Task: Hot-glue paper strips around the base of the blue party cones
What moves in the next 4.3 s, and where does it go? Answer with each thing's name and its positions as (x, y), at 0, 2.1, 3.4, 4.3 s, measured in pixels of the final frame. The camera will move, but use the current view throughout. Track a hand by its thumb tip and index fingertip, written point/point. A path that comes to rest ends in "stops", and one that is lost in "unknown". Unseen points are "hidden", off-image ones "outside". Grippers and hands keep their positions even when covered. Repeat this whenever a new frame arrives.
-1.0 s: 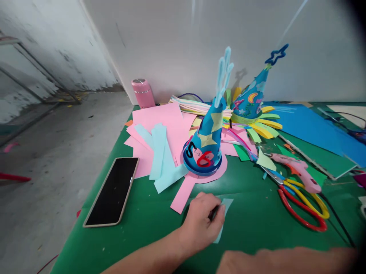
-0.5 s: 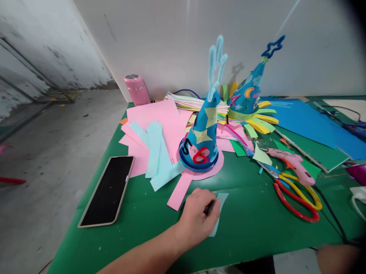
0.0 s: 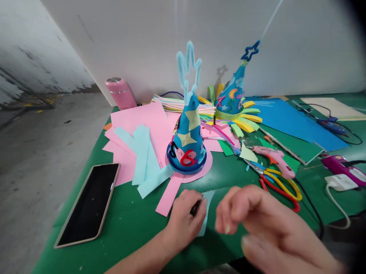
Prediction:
pink hot glue gun: (276, 158) hidden (228, 187) (223, 185)
light blue paper strip: hidden (189, 252) (190, 220) (190, 220)

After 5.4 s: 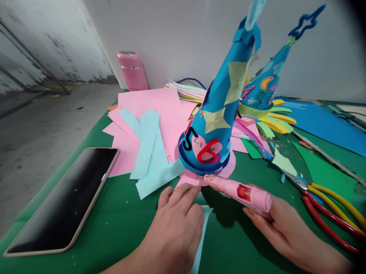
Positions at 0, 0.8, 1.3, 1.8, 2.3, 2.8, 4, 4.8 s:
pink hot glue gun: (242, 193) (245, 193) (243, 192) (249, 193) (252, 194) (258, 195) (337, 123) (309, 156)
right hand: (250, 213)/(242, 195) (253, 213)/(245, 196) (252, 213)/(244, 195) (256, 214)/(249, 197) (258, 215)/(249, 195) (263, 220)/(255, 197) (346, 137)/(339, 135) (314, 164)/(315, 152)

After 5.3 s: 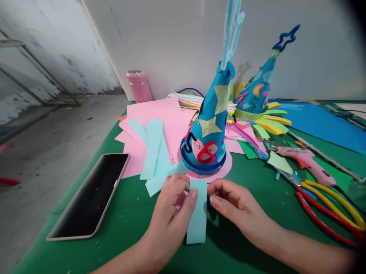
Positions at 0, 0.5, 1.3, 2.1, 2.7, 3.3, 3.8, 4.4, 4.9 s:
light blue paper strip: (197, 212) (206, 223) (205, 206) stops
left hand: (193, 190)/(190, 205) (201, 202)/(201, 210) (196, 192)/(204, 187) (198, 193)/(204, 185) stops
right hand: (211, 198)/(210, 200) (213, 200)/(220, 209) (213, 183)/(215, 190) (212, 181)/(213, 188) (212, 181)/(215, 188) (212, 182)/(214, 188) (211, 181)/(213, 188) (212, 182)/(215, 187) (216, 187)/(210, 183)

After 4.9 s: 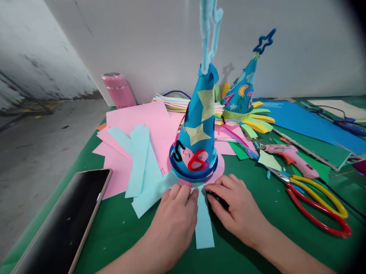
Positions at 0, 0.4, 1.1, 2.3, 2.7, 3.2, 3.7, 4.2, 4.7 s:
left hand: (193, 205)/(199, 193) (182, 195)/(194, 192) (187, 201)/(197, 191) (191, 200)/(196, 189) (193, 199)/(197, 189) (197, 201)/(199, 187) (195, 200)/(198, 186) (182, 193)/(186, 194) (163, 184)/(167, 177)
right hand: (212, 197)/(205, 193) (211, 198)/(201, 191) (211, 198)/(201, 190) (210, 199)/(201, 188) (211, 200)/(201, 192) (211, 199)/(201, 191) (214, 196)/(205, 188) (234, 174)/(227, 165) (206, 155)/(218, 112)

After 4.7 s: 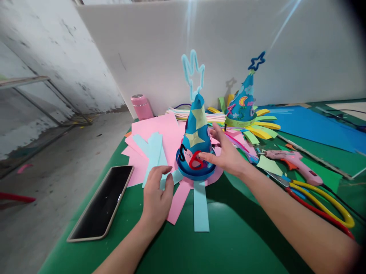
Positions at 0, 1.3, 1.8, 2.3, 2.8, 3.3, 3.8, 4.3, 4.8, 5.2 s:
light blue paper strip: (201, 207) (201, 207) (201, 207) (201, 207) (201, 207) (201, 207) (201, 207) (202, 207) (192, 207) (179, 205)
blue party cone with yellow stars and pink brim: (196, 140) (194, 141) (194, 141) (194, 140) (194, 140) (194, 140) (194, 141) (199, 137) (217, 116) (205, 142)
left hand: (170, 175)/(173, 171) (199, 195)/(198, 188) (199, 196)/(197, 187) (198, 195)/(196, 185) (195, 194)/(192, 185) (193, 192)/(190, 184) (200, 196)/(199, 186) (175, 178)/(177, 178) (127, 168)/(138, 163) (147, 173)/(153, 169)
right hand: (201, 155)/(214, 122) (198, 159)/(210, 130) stops

